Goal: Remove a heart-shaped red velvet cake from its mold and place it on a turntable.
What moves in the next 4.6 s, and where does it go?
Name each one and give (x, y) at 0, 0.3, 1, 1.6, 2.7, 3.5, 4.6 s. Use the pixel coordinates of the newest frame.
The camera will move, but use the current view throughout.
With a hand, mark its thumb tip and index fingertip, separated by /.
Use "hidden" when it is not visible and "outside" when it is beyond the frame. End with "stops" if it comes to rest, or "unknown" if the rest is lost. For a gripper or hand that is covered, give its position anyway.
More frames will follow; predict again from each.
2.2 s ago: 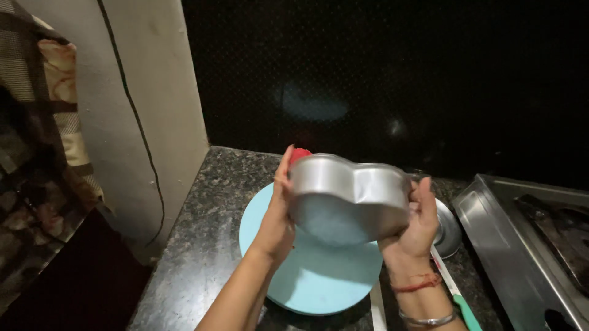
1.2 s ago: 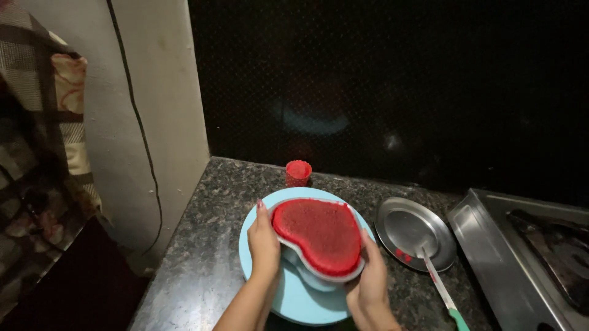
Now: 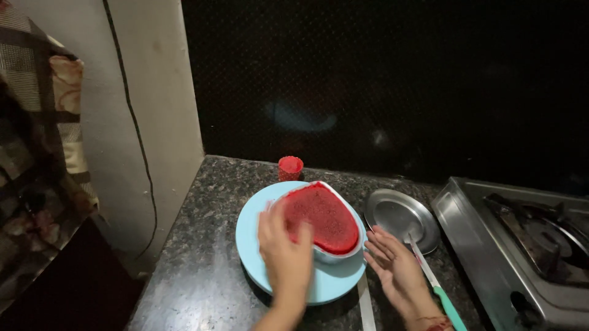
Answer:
knife with green handle: (435, 284) (436, 283) (438, 282) (426, 232) (399, 205) (393, 193) (373, 197)
left hand: (305, 223)/(281, 201) (424, 284)/(415, 239) (367, 246)/(355, 218) (341, 250)/(307, 191) (322, 267)/(307, 193) stops
right hand: (383, 236)/(373, 228) (414, 242)/(402, 232) (444, 304)/(457, 277) (433, 229)/(418, 220) (390, 205)/(388, 205) (387, 192)/(383, 194) (364, 192)/(365, 203)

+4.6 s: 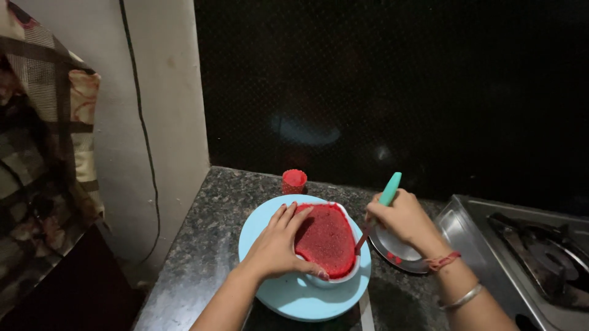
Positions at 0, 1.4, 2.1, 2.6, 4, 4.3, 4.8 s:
heart-shaped metal cake mold: (320, 245) (322, 237) (317, 233) stops
heart-shaped red velvet cake: (322, 240) (323, 233) (318, 228) (316, 227) (311, 226) stops
knife with green handle: (378, 211) (384, 240) (368, 238) (365, 235) (341, 221) (338, 223) (330, 229)
left hand: (321, 279)/(308, 208) (330, 270)/(295, 204) (318, 228)/(291, 208) (321, 229)/(292, 212) (280, 228)/(280, 209) (278, 232)/(279, 213) (279, 235)/(279, 217)
right hand: (369, 206)/(369, 217) (368, 237)/(369, 253) (347, 223)/(357, 253) (345, 213)/(354, 250) (328, 216)/(331, 231) (321, 214)/(329, 238) (306, 214)/(319, 249)

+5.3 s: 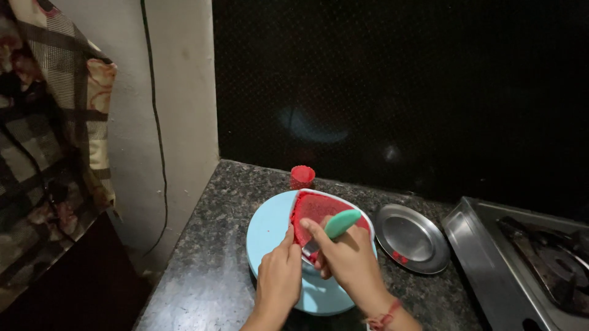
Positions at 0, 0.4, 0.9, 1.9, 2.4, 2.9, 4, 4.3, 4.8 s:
heart-shaped metal cake mold: (330, 231) (331, 232) (328, 232) (320, 228) (319, 229) (322, 228) (315, 229) stops
heart-shaped red velvet cake: (326, 221) (326, 221) (326, 224) (316, 222) (319, 224) (321, 224) (316, 225) (316, 226) (318, 230)
knife with green handle: (329, 231) (335, 223) (346, 238) hidden (443, 186) (434, 277) (425, 297) (442, 280) (442, 280)
left hand: (292, 244)/(290, 227) (298, 249)/(295, 233) (290, 221)/(291, 235) (279, 217)/(273, 216) (288, 238)/(276, 213) (300, 232)/(275, 212) (303, 226)/(274, 195) (284, 202)/(266, 190) (289, 253)/(276, 196)
right hand: (308, 221)/(318, 246) (309, 219)/(317, 244) (319, 242)/(321, 241) (313, 230)/(315, 230) (396, 182)/(386, 184) (427, 276)/(416, 255) (422, 290)/(419, 267) (369, 257)/(374, 222) (343, 263)/(360, 213)

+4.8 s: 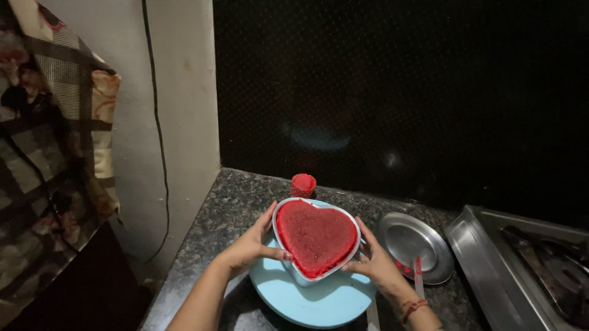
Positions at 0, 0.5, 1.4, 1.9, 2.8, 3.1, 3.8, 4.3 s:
heart-shaped metal cake mold: (316, 239) (319, 242) (324, 248) (316, 245) (315, 234) stops
left hand: (287, 260)/(274, 202) (287, 268)/(279, 202) (286, 227)/(283, 229) (278, 218)/(288, 222) (274, 215)/(286, 220) (279, 219)/(286, 225) (281, 223)/(286, 224) (284, 228)/(285, 221)
right hand: (341, 270)/(358, 219) (344, 272)/(363, 221) (376, 243)/(355, 243) (371, 240)/(353, 261) (371, 229)/(344, 222) (354, 235)/(342, 231) (363, 233)/(344, 227) (363, 215)/(367, 203)

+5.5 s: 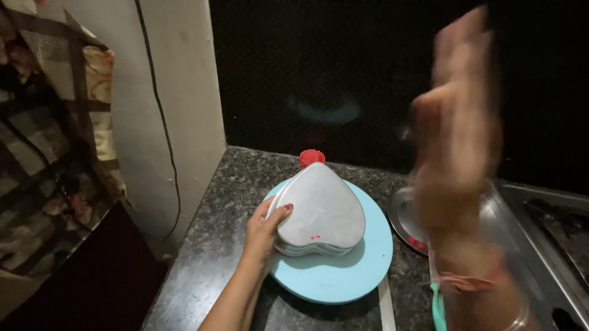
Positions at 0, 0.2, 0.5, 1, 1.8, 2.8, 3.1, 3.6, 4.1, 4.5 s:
heart-shaped metal cake mold: (318, 210) (321, 212) (315, 211) (322, 212) (320, 204) (340, 179) (357, 174) (357, 177) (365, 171) (370, 176)
heart-shaped red velvet cake: hidden hidden hidden hidden (318, 247) (315, 226) (317, 226) (315, 223) stops
left hand: (287, 210)/(286, 198) (290, 212)/(289, 198) (290, 210)/(288, 195) (291, 209)/(292, 194) (269, 181)/(282, 197) (250, 190)/(286, 195) (308, 221)/(283, 197) (309, 221)/(282, 197) (275, 195)/(274, 193) (231, 193)/(260, 193)
right hand: (446, 110)/(457, 61) (382, 130)/(435, 69) (313, 186)/(331, 153) (359, 193)/(376, 185) (358, 183)/(357, 207) (380, 178)/(359, 198) (390, 180)/(365, 196) (395, 183)/(367, 201) (392, 187)/(366, 206) (395, 192)/(368, 208)

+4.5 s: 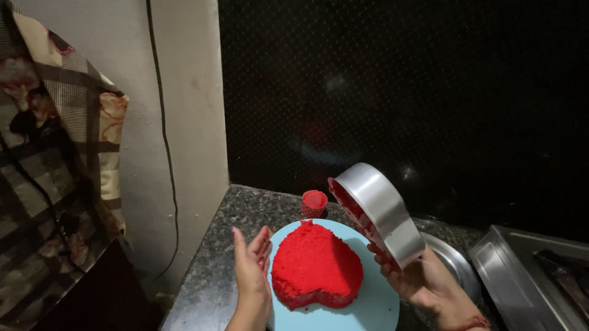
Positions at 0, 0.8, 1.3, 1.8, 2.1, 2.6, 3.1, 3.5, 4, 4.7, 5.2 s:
heart-shaped metal cake mold: (377, 215) (380, 219) (382, 221) (375, 215) (383, 224) (381, 258) (379, 267) (378, 283) (381, 280) (383, 283) (380, 279)
left hand: (236, 231)/(264, 229) (248, 236)/(270, 229) (249, 230)/(271, 224) (263, 218)/(295, 212) (278, 214)/(302, 226) (322, 250)/(319, 237) (320, 264)/(313, 240) (331, 279)/(310, 272) (333, 296)/(314, 266) (329, 298)/(310, 262) (331, 288)/(304, 259)
right hand: (403, 234)/(375, 249) (404, 239)/(377, 249) (407, 243)/(376, 256) (428, 242)/(415, 239) (430, 290)/(457, 246) (418, 282)/(446, 273) (459, 277)/(442, 257) (439, 272)/(415, 276) (449, 277)/(428, 276) (355, 330)/(349, 293) (383, 313)/(370, 282)

